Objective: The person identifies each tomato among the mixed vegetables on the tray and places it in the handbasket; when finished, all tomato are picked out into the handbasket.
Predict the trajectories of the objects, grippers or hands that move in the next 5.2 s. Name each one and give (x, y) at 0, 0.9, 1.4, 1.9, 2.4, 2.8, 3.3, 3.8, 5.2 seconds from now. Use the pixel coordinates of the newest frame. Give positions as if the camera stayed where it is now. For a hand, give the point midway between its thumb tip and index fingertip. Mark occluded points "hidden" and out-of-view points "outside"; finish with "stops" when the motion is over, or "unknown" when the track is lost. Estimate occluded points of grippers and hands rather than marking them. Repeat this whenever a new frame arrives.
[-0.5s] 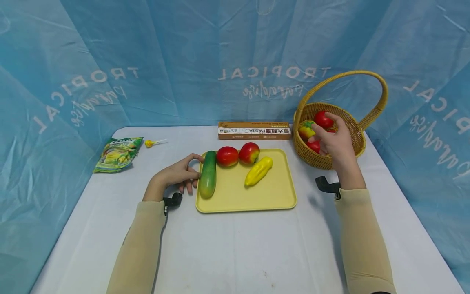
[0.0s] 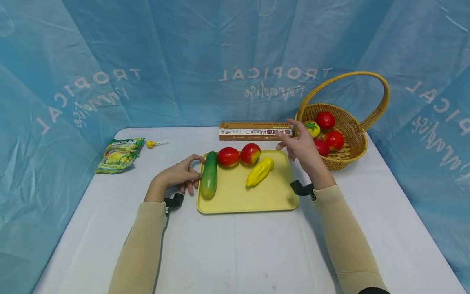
red tomato with yellow top: (250, 154) (250, 154) (250, 154) (250, 154) (250, 154) (251, 154) (251, 154) (250, 155) (273, 132)
right hand: (277, 126) (249, 141) (246, 147) (245, 149) (246, 150) (247, 151) (247, 153) (246, 153) (270, 131)

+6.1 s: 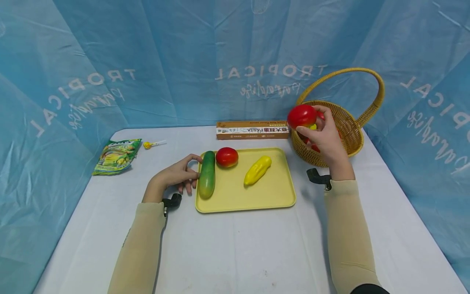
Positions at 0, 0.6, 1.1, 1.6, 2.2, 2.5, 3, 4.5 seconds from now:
red tomato with yellow top: (302, 118) (325, 118) (330, 121) (328, 124) (308, 128) stops
right hand: (299, 117) (321, 117) (326, 119) (326, 121) (325, 121) (324, 116) (302, 112) (226, 140)

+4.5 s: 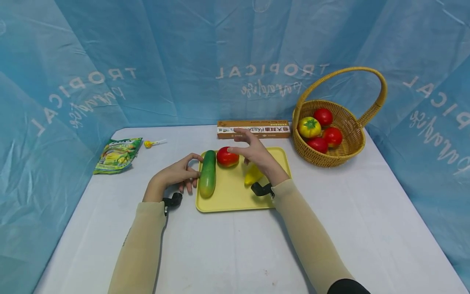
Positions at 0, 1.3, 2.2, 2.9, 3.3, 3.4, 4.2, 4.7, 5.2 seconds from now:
red tomato: (228, 157) (228, 157) (227, 157) (229, 152) (238, 142) (242, 140) (310, 124) (332, 124) (337, 127)
right hand: (226, 139) (222, 150) (221, 154) (222, 148) (233, 139) (238, 136) (306, 118) (328, 119) (333, 121)

